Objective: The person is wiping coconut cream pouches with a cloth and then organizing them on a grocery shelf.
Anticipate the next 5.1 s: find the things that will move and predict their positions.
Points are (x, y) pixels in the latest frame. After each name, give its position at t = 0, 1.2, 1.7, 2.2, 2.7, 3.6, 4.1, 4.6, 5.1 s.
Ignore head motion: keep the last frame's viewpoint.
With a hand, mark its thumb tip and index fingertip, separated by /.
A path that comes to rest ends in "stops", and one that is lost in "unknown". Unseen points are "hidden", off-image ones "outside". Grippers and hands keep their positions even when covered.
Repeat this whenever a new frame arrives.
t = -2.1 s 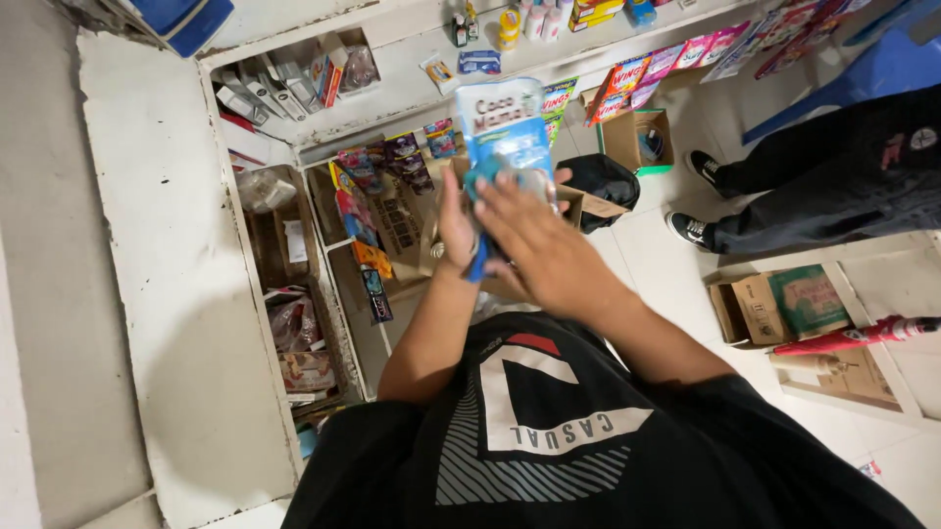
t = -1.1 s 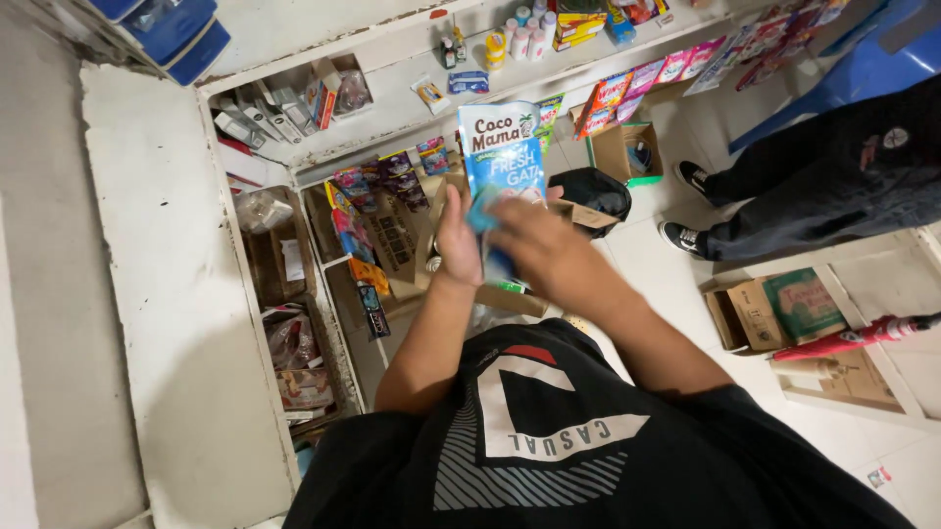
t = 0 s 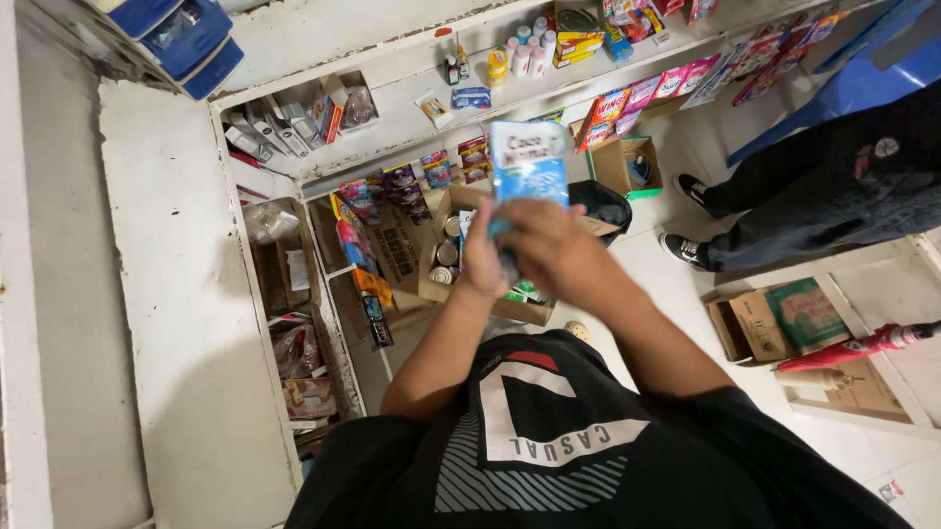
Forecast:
blue and white Coco Mama coconut cream pouch: (529, 194) (532, 205) (532, 210) (543, 220) (532, 212) (540, 210) stops
teal and grey wiping cloth: (504, 238) (532, 145) (538, 135) (546, 135) (545, 138) (520, 184) (540, 165) (549, 162) (553, 163)
left hand: (481, 197)/(528, 182) (483, 202)/(536, 186) (495, 206)/(536, 170) (501, 209)/(555, 185) (484, 205)/(543, 184) (487, 208)/(534, 186) (497, 216)/(538, 197) (495, 209)/(542, 192) (493, 201)/(544, 181)
right hand: (520, 243)/(497, 231) (538, 186)/(519, 162) (530, 185)/(525, 140) (533, 181)/(530, 142) (530, 188)/(532, 149) (524, 215)/(520, 169) (541, 195)/(536, 152) (556, 195)/(550, 152) (563, 193)/(557, 150)

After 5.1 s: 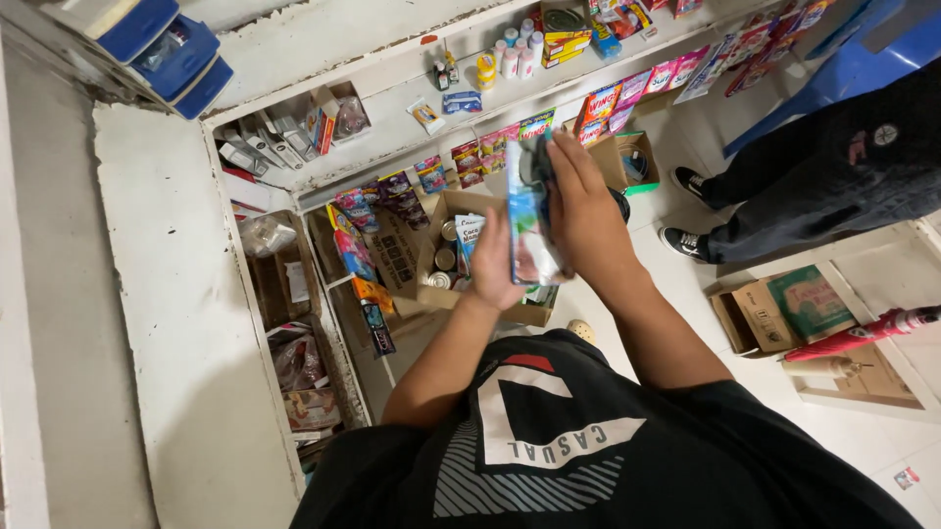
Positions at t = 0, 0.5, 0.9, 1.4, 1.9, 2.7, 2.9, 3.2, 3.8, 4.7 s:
blue and white Coco Mama coconut cream pouch: (532, 212) (527, 212) (535, 219) (535, 216) (528, 215) (527, 214) (517, 207) (502, 220) (477, 232) (499, 212)
teal and grey wiping cloth: (540, 162) (547, 164) (543, 162) (551, 159) (543, 168) (541, 171) (557, 193) (549, 226) (483, 212) (496, 242)
left hand: (481, 202)/(532, 180) (473, 207)/(525, 189) (489, 216)/(533, 200) (485, 207)/(528, 184) (498, 212)/(530, 192) (512, 213)/(527, 201) (507, 209)/(511, 188) (502, 206)/(481, 187) (474, 206)/(484, 190) (462, 186)/(502, 205)
right hand: (550, 192)/(543, 149) (557, 197)/(548, 160) (550, 189)/(544, 148) (559, 192)/(552, 149) (553, 201)/(546, 161) (548, 195)/(549, 158) (550, 206)/(546, 211) (528, 231)/(530, 230) (494, 239)/(506, 227) (512, 260)/(520, 237)

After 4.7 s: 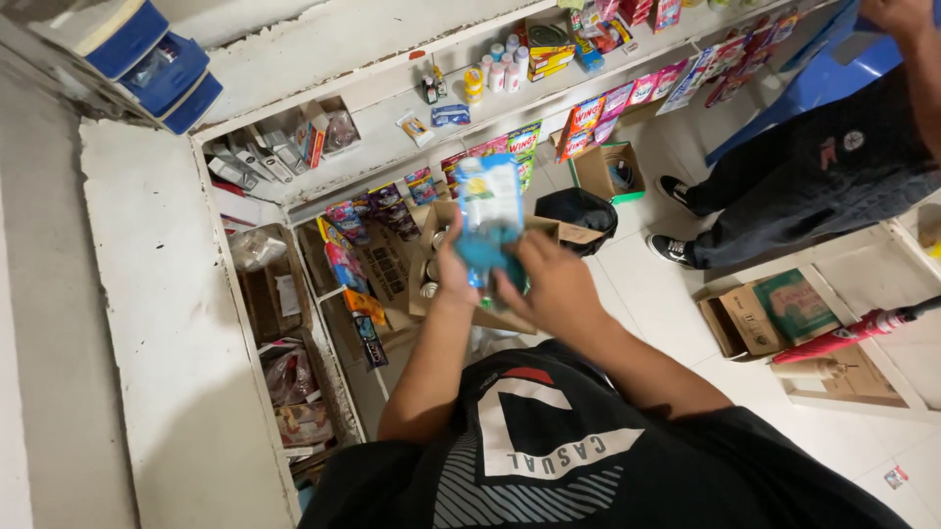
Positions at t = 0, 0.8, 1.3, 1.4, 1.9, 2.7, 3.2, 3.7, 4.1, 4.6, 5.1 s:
blue and white Coco Mama coconut cream pouch: (490, 220) (526, 233) (513, 224) (497, 215) (493, 210) (462, 209) (465, 209) (537, 232) (626, 235) (802, 428) (802, 441)
teal and grey wiping cloth: (487, 250) (523, 235) (502, 229) (475, 270) (470, 273) (497, 306) (497, 314) (536, 245) (619, 282) (857, 436) (866, 455)
left hand: (452, 195)/(492, 213) (487, 222)/(515, 221) (479, 205)/(511, 210) (464, 193)/(508, 192) (457, 194)/(503, 189) (418, 193)/(451, 174) (420, 196)/(454, 177) (490, 222)/(528, 209) (581, 221)/(623, 226) (792, 378)/(818, 419) (792, 414)/(831, 417)
right hand: (503, 268)/(511, 245) (505, 228)/(512, 223) (503, 259)/(492, 225) (489, 295)/(468, 273) (496, 282)/(473, 275) (499, 317)/(487, 253) (502, 326)/(485, 253) (553, 243)/(527, 223) (636, 293)/(638, 270) (846, 438)/(883, 431) (876, 455)/(932, 468)

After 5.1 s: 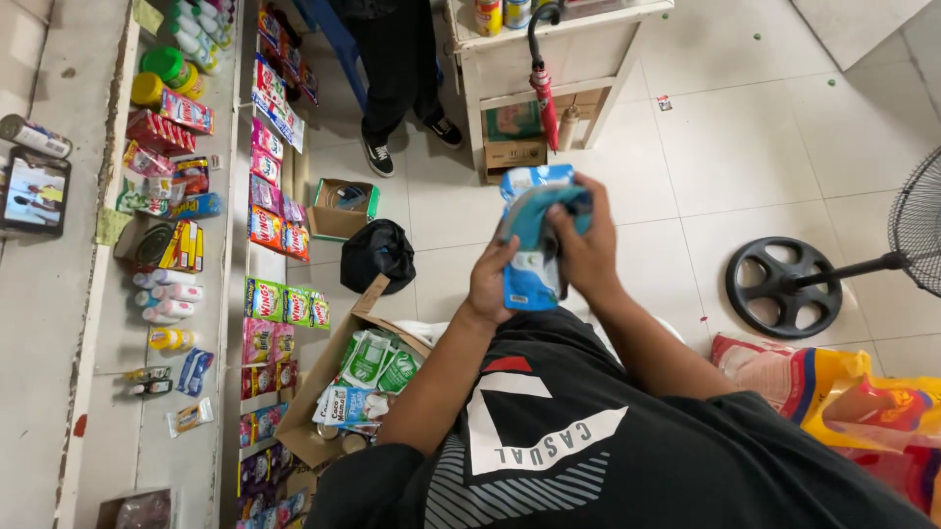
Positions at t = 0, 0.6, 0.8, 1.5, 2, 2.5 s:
blue and white Coco Mama coconut cream pouch: (535, 240) (551, 236) (542, 233) (345, 285) outside outside
teal and grey wiping cloth: (547, 213) (579, 192) (557, 175) (332, 333) (371, 410) outside
left hand: (511, 239)/(524, 208) (528, 220)/(544, 194) (515, 215)/(538, 192) (308, 331)/(339, 278) outside outside
right hand: (546, 209)/(566, 174) (579, 188)/(587, 170) (533, 222)/(562, 172) (386, 350)/(352, 346) (386, 404)/(375, 409) outside

